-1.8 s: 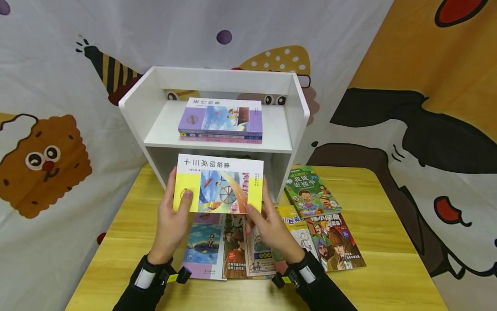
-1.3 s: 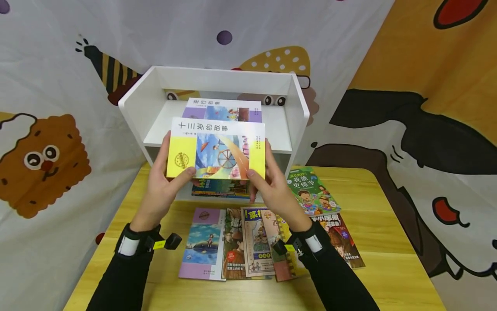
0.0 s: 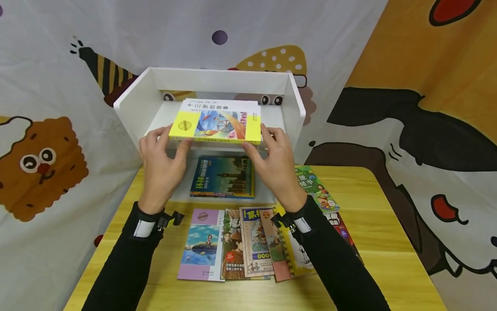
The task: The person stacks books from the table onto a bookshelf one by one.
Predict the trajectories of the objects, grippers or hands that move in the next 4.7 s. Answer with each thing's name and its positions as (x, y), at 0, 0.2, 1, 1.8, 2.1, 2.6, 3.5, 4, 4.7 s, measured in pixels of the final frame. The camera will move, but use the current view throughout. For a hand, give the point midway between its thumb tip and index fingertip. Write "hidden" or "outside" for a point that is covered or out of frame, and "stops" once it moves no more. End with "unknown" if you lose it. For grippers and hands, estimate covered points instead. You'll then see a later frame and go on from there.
green book with cartoon children: (314, 188) (314, 188) (314, 188) (314, 188) (314, 188) (314, 188) (302, 195) (301, 183) (299, 175)
left hand: (184, 133) (182, 131) (180, 128) (182, 142) (193, 167) (212, 214) (213, 222) (212, 220) (213, 201)
right hand: (256, 134) (255, 132) (252, 126) (262, 141) (280, 168) (324, 186) (328, 193) (338, 182) (351, 181)

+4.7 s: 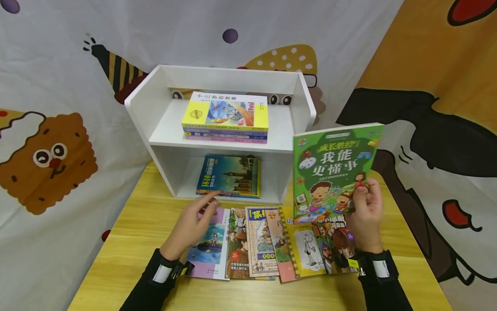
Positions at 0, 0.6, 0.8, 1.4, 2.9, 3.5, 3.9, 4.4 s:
green book with cartoon children: (334, 175) (267, 213) (267, 215) (254, 192) (228, 188) (229, 191) (228, 186) (228, 180)
left hand: (220, 200) (238, 190) (238, 192) (213, 178) (203, 182) (208, 198) stops
right hand: (361, 183) (296, 203) (293, 204) (305, 190) (265, 190) (259, 199) (257, 197) (253, 193)

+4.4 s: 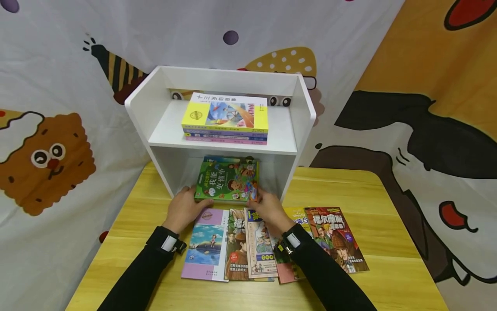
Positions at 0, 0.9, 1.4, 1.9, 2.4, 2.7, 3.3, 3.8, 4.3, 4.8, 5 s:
red-brown Sherlock Holmes book: (336, 239) (336, 239) (336, 239) (336, 239) (336, 239) (335, 239) (327, 240) (326, 235) (316, 234) (279, 222) (271, 221)
left hand: (206, 197) (203, 192) (202, 191) (206, 194) (210, 209) (208, 212) (208, 212) (214, 208) (247, 198) (256, 202) (247, 199)
right hand: (253, 194) (253, 191) (255, 190) (274, 200) (331, 211) (342, 225) (329, 226) (326, 206) (301, 198) (279, 203) (279, 209)

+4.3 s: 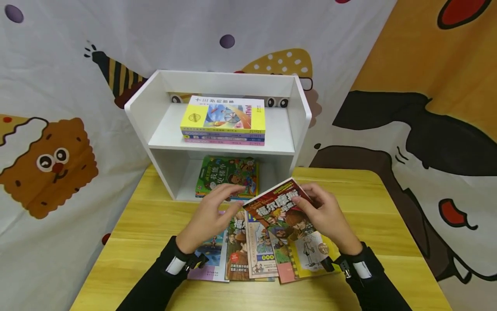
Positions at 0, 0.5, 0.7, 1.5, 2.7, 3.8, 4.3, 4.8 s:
red-brown Sherlock Holmes book: (286, 219) (266, 218) (260, 218) (239, 175) (227, 135) (225, 113) stops
left hand: (245, 198) (254, 202) (245, 198) (196, 164) (188, 138) (188, 126) stops
right hand: (298, 198) (277, 203) (277, 208) (283, 183) (270, 141) (263, 126) (261, 122) (262, 121)

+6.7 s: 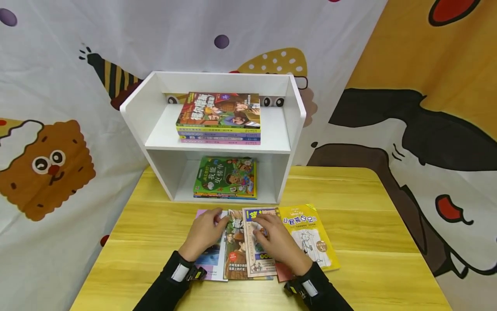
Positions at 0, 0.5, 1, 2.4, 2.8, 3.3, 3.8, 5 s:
lilac and white book with whale cover: (208, 250) (207, 245) (207, 242) (225, 213) (229, 217) (234, 215) (234, 203) (225, 197)
left hand: (227, 220) (207, 220) (208, 221) (210, 191) (209, 187) (216, 192) (207, 188) (201, 195)
right hand: (255, 227) (242, 235) (238, 240) (249, 216) (259, 214) (265, 205) (278, 196) (258, 206)

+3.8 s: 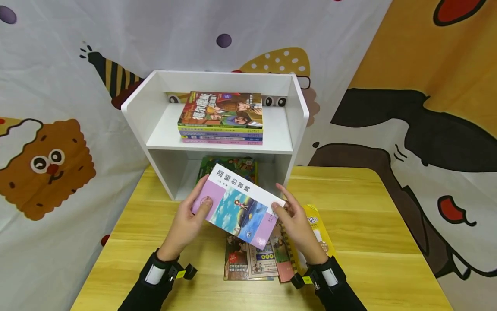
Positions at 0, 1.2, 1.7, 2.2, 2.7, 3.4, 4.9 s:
lilac and white book with whale cover: (238, 206) (228, 198) (226, 192) (228, 192) (227, 190) (225, 185) (225, 177)
left hand: (209, 189) (203, 195) (208, 192) (211, 196) (209, 197) (205, 198) (206, 193)
right hand: (280, 196) (260, 207) (251, 197) (250, 198) (249, 197) (251, 195) (250, 186)

